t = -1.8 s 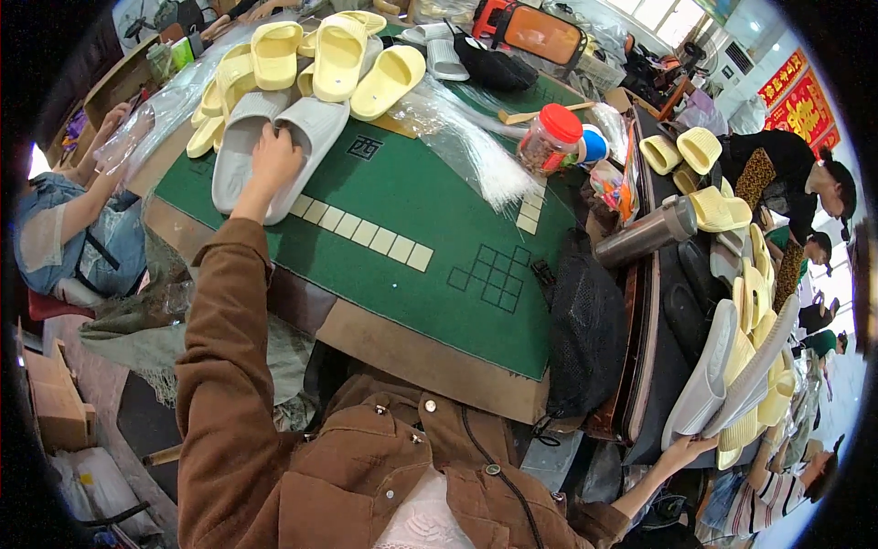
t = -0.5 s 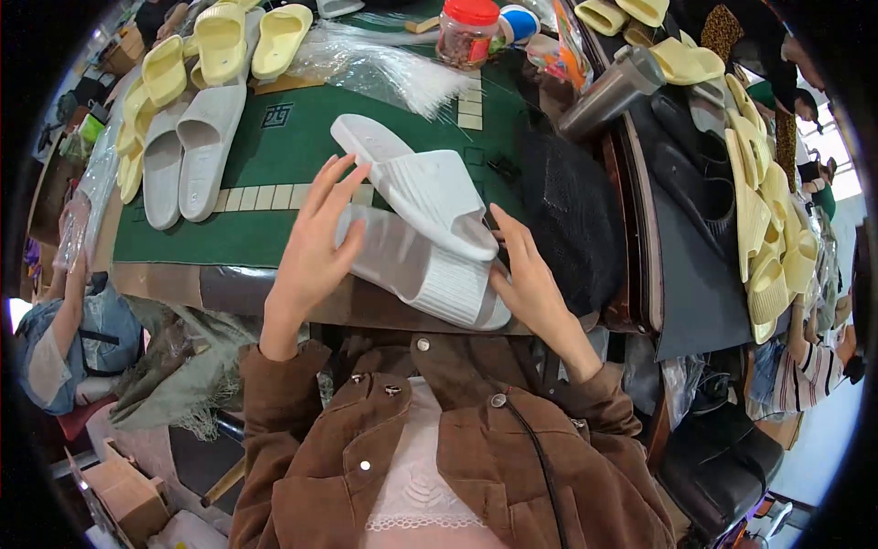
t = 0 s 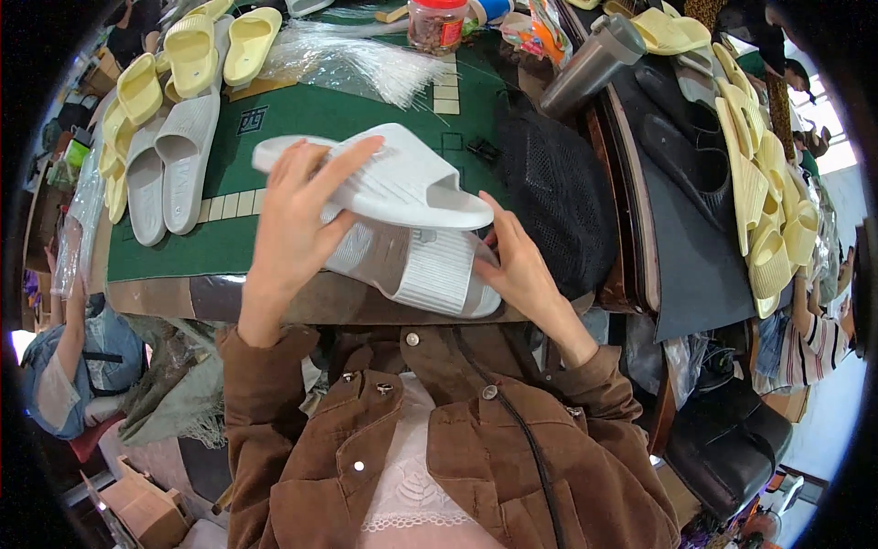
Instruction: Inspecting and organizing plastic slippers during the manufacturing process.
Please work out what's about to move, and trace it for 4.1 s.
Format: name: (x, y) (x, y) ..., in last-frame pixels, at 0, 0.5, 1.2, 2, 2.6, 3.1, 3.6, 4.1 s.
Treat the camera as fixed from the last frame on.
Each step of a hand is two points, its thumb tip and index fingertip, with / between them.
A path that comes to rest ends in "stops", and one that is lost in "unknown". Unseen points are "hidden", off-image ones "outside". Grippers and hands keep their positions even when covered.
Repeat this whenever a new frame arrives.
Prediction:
pair of light gray slippers: (391, 220) (386, 233) (386, 238) (435, 223) (313, 203) (367, 191) (387, 189) (436, 244)
pair of yellow slippers: hidden hidden hidden (777, 160) (777, 160) (763, 150) (755, 136) (777, 103)
left hand: (344, 210)/(380, 146) (303, 309)/(328, 253) (368, 328)/(367, 302) (375, 223)/(391, 195) (259, 192)/(238, 206) (309, 197)/(303, 207) (333, 221)/(333, 208) (342, 227)/(344, 206)
right hand: (477, 262)/(485, 198) (480, 194)/(473, 162) (477, 219)/(463, 189) (506, 246)/(498, 192) (736, 252)/(739, 234) (762, 168)/(765, 158) (745, 138)/(746, 145) (784, 157)/(777, 142)

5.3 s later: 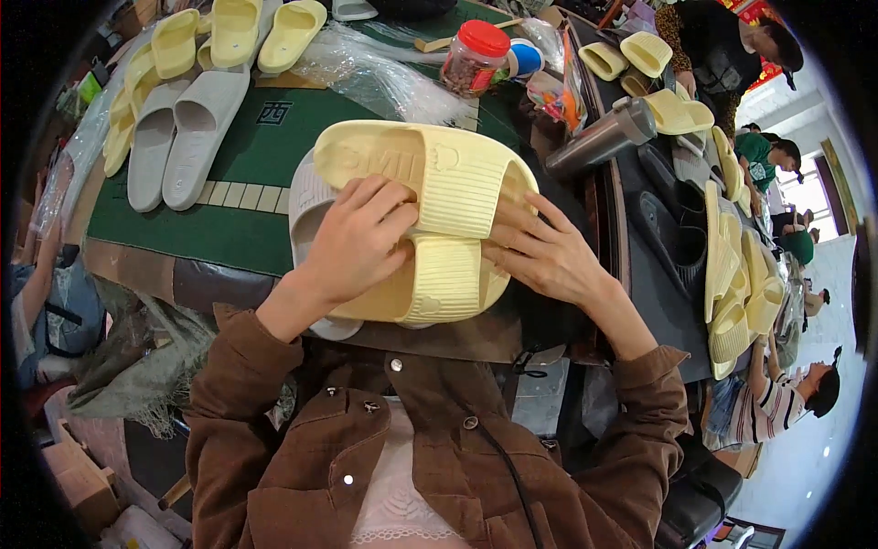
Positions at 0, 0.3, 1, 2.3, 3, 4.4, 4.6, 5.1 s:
pair of yellow slippers: (423, 222) (394, 204) (366, 217) stops
thin clear plastic tie: hidden hidden hidden (465, 273) (457, 340) (371, 232) (371, 232) (366, 220)
left hand: (402, 246)/(412, 215) (375, 229)/(377, 211) (363, 224)/(352, 209) (370, 278)/(377, 253) (352, 296)/(356, 285) (393, 276)/(352, 188) (394, 275)/(356, 189) (379, 231)/(356, 193)
right hand: (504, 264)/(489, 251) (545, 221)/(521, 189) (532, 150)/(523, 139) (560, 283)/(537, 258) (600, 335)/(592, 305) (381, 256)/(394, 213) (382, 253)/(397, 212) (383, 275)/(388, 227)

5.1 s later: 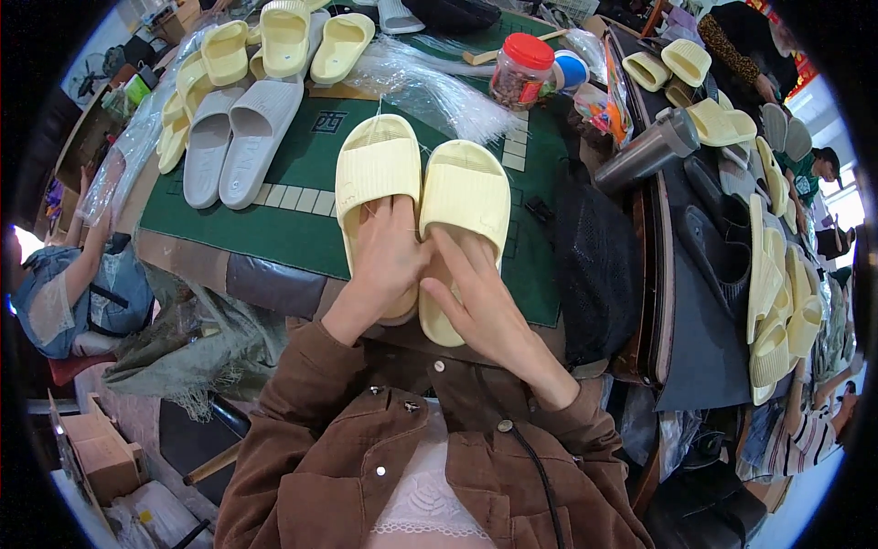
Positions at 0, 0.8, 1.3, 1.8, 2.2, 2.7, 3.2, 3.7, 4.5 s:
pair of yellow slippers: (423, 220) (446, 269) (447, 269) (448, 272) (468, 286) (468, 301) stops
thin clear plastic tie: (418, 226) (445, 156) (437, 157) (440, 164) (483, 197) (509, 200) (500, 190) (503, 195) (494, 190)
left hand: (431, 238)/(409, 200) (456, 294)/(445, 260) (458, 292)/(445, 259) (464, 297)/(449, 258) (459, 347)/(459, 306) (500, 209)/(506, 191) (491, 198)/(493, 191) (491, 201)/(494, 198) (486, 200)/(487, 196)
right hand: (433, 279)/(439, 233) (501, 211)/(495, 197) (474, 158)/(461, 161) (463, 160)/(451, 156) (501, 186)/(485, 177) (528, 190)/(516, 174) (515, 194)/(506, 176) (515, 195)/(506, 184) (504, 199)/(498, 184)

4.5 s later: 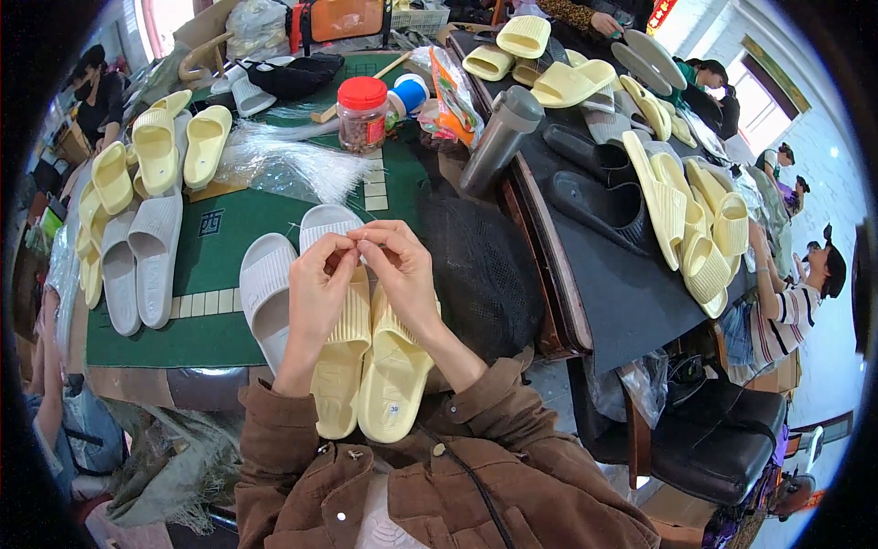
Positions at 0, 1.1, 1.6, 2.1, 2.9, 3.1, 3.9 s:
pair of yellow slippers: (715, 251) (715, 251) (715, 251) (715, 251) (718, 243) (713, 242) (664, 232)
thin clear plastic tie: (354, 242) (381, 235) (512, 303) hidden hidden hidden hidden
left hand: (352, 253)/(351, 248) (350, 254)/(355, 235) (338, 251)/(345, 228) (347, 256)/(355, 241) (355, 257)/(361, 243) (352, 259)/(357, 246) (362, 377)/(370, 351)
right hand: (364, 246)/(354, 235) (399, 232)/(375, 214) (598, 308)/(561, 273) (734, 286)/(739, 277) (731, 241)/(726, 238) (724, 239)/(718, 237) (686, 266)/(675, 244)

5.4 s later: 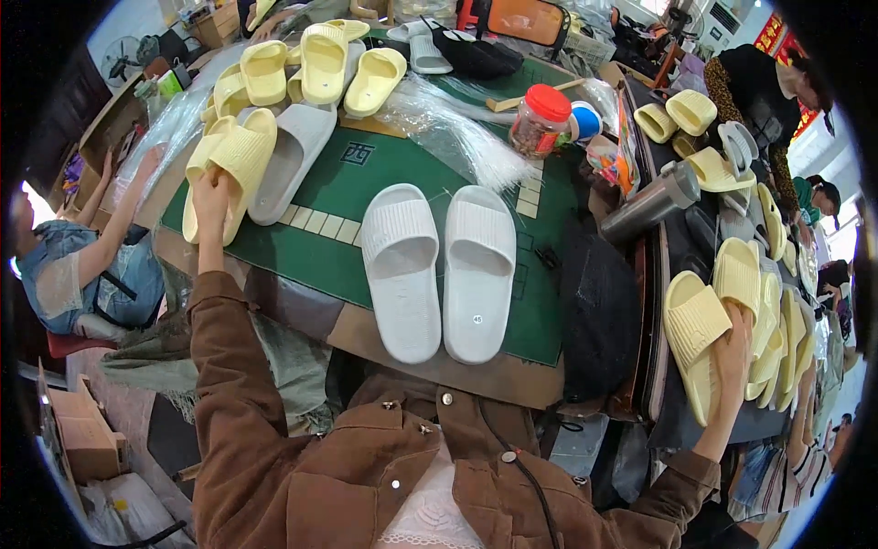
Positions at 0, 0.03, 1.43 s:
pair of yellow slippers: (713, 323) (714, 322) (703, 349)
left hand: (222, 171)/(219, 165) (222, 173)/(219, 167) (466, 301)/(457, 256)
right hand: (727, 330)/(729, 302) (726, 329)/(729, 301) (713, 355)/(723, 329)

